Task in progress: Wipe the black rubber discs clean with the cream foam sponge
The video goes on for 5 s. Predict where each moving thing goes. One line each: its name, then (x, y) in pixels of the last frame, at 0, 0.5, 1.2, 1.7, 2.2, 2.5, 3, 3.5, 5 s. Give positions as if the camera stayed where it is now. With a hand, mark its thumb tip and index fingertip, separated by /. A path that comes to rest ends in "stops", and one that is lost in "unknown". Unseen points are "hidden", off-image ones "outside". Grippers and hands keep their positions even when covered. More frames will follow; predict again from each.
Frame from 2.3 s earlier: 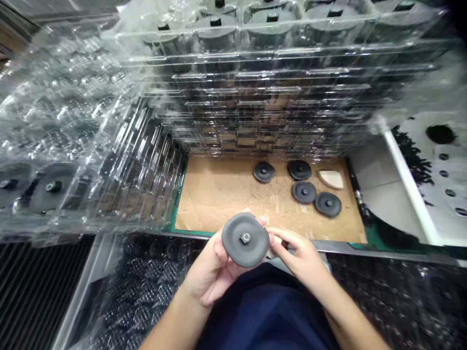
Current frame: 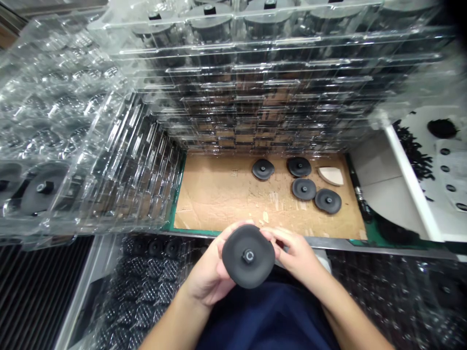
black rubber disc: (248, 256) (250, 248) (227, 215) (235, 213) (245, 232) (242, 246) (247, 243) (250, 257) (237, 212)
cream foam sponge: hidden (283, 257) (259, 220) (231, 234) (266, 238) (278, 198) (299, 211) (225, 232) (273, 204)
left hand: (228, 272)/(250, 226) (255, 250)/(262, 224) (219, 227)/(225, 196) (236, 225)/(235, 198) (246, 246)/(246, 209) (239, 254)/(249, 216) (242, 252)/(255, 217) (248, 245)/(259, 220) (233, 220)/(233, 196)
right hand: (269, 235)/(259, 230) (263, 231)/(237, 239) (263, 216)/(255, 212) (240, 234)/(223, 222) (273, 241)/(254, 235) (285, 203)/(268, 195) (299, 216)/(289, 202) (265, 243)/(234, 244) (271, 207)/(261, 196)

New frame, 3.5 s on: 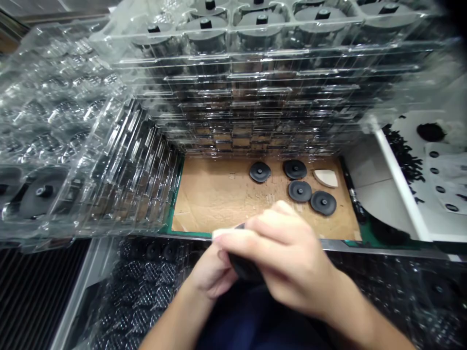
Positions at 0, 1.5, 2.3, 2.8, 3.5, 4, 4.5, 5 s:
black rubber disc: (245, 259) (233, 215) (232, 221) (229, 213) (230, 226) (241, 235) (240, 254) (233, 247)
cream foam sponge: (220, 234) (268, 207) (249, 227) (263, 206) (237, 249) (238, 221) (252, 205) (251, 212)
left hand: (242, 247)/(255, 222) (229, 222)/(230, 200) (237, 230)/(232, 199) (220, 219)/(225, 196) (241, 230)/(238, 206) (243, 238)/(246, 216) (244, 246)/(256, 231) (236, 246)/(246, 225)
right hand: (258, 245)/(229, 246) (266, 210)/(257, 199) (261, 237)/(244, 225) (266, 211)/(257, 203) (237, 237)/(220, 235) (262, 232)/(239, 234) (262, 207)/(245, 207) (262, 219)/(244, 207)

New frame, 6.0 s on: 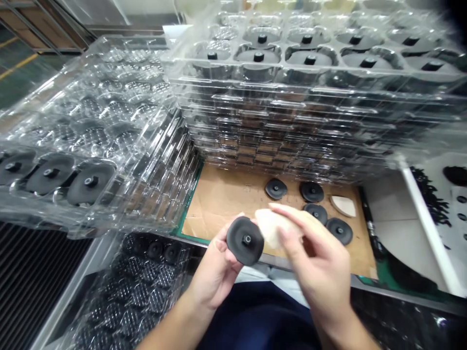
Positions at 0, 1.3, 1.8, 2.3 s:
black rubber disc: (245, 241) (230, 247) (248, 255) (251, 263)
cream foam sponge: (274, 227) (250, 223) stops
left hand: (241, 254)/(244, 219) (215, 248)/(242, 226) (250, 284)/(211, 210) (257, 288)/(220, 220)
right hand: (275, 230)/(264, 213) (260, 223)/(251, 216) (261, 246)/(251, 244) (282, 264)/(274, 255)

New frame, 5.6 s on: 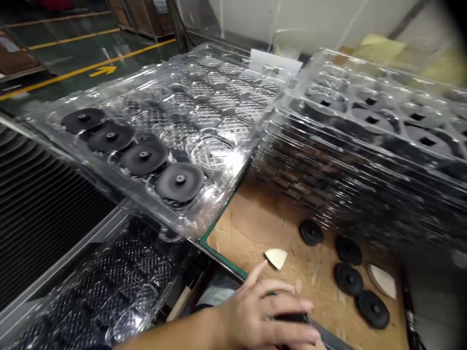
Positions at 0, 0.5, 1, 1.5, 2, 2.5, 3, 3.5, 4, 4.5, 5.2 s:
black rubber disc: (292, 321) (316, 319) (317, 305) (255, 239) (275, 261) (306, 290) (364, 335) outside (311, 294) (285, 279) (301, 303)
cream foam sponge: (276, 258) (276, 258) (276, 258) (270, 258) (294, 257) (322, 301) (377, 321) (343, 311) (296, 277) (293, 273) (297, 280)
left hand: outside/(313, 329) outside (309, 333)/(352, 323) (248, 236)/(249, 224) (274, 268)/(271, 244) (327, 314)/(308, 270) outside/(353, 300) outside/(353, 311) (302, 295)/(306, 267) (281, 286)/(278, 252) (311, 311)/(298, 277)

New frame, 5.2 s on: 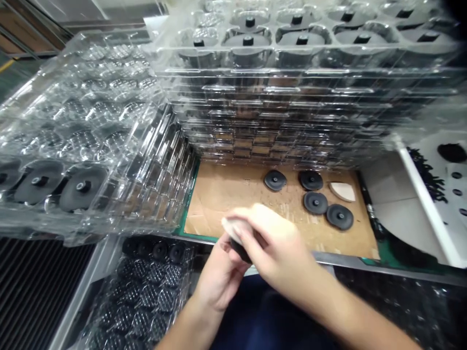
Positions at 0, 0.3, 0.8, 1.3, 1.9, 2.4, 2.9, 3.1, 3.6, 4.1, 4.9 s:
black rubber disc: (244, 245) (248, 237) (267, 240) (277, 272) (263, 254) (268, 260) (265, 263) (253, 243) (257, 234) (253, 239) (253, 229)
cream foam sponge: (233, 229) (254, 254) (282, 234) (252, 243) (275, 235) (275, 233) (244, 244) (279, 218) (248, 239) (276, 252) (288, 238)
left hand: (246, 247)/(244, 227) (253, 253)/(248, 217) (266, 260)/(260, 216) (278, 257)/(290, 255) (266, 255)/(274, 233) (269, 274)/(279, 237) (261, 268)/(263, 223) (250, 260)/(249, 217) (255, 251)/(251, 216) (250, 253)/(248, 215) (245, 239)/(243, 209)
right hand: (242, 240)/(227, 235) (253, 252)/(236, 251) (291, 238)/(273, 231) (275, 240)/(255, 249) (277, 235)/(270, 227) (282, 242)/(255, 243) (281, 236)/(253, 239) (278, 218)/(269, 213) (280, 245)/(261, 226) (282, 255)/(263, 249) (293, 239)/(282, 232)

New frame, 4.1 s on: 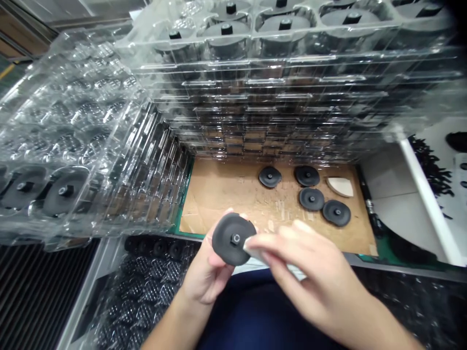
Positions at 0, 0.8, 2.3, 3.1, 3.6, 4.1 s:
black rubber disc: (234, 239) (235, 228) (246, 229) (244, 252) (245, 250) hidden
cream foam sponge: (256, 252) (276, 236) (249, 246) (270, 205) (299, 222) (230, 226)
left hand: (228, 254)/(232, 214) (223, 239)/(228, 207) (249, 239)/(244, 210) (230, 266)/(247, 217) (240, 265)/(250, 223) unknown
right hand: (261, 255)/(243, 249) (280, 236)/(271, 229) (259, 249)/(238, 237) (277, 210)/(260, 204) (292, 228)/(283, 213) (261, 255)/(233, 247)

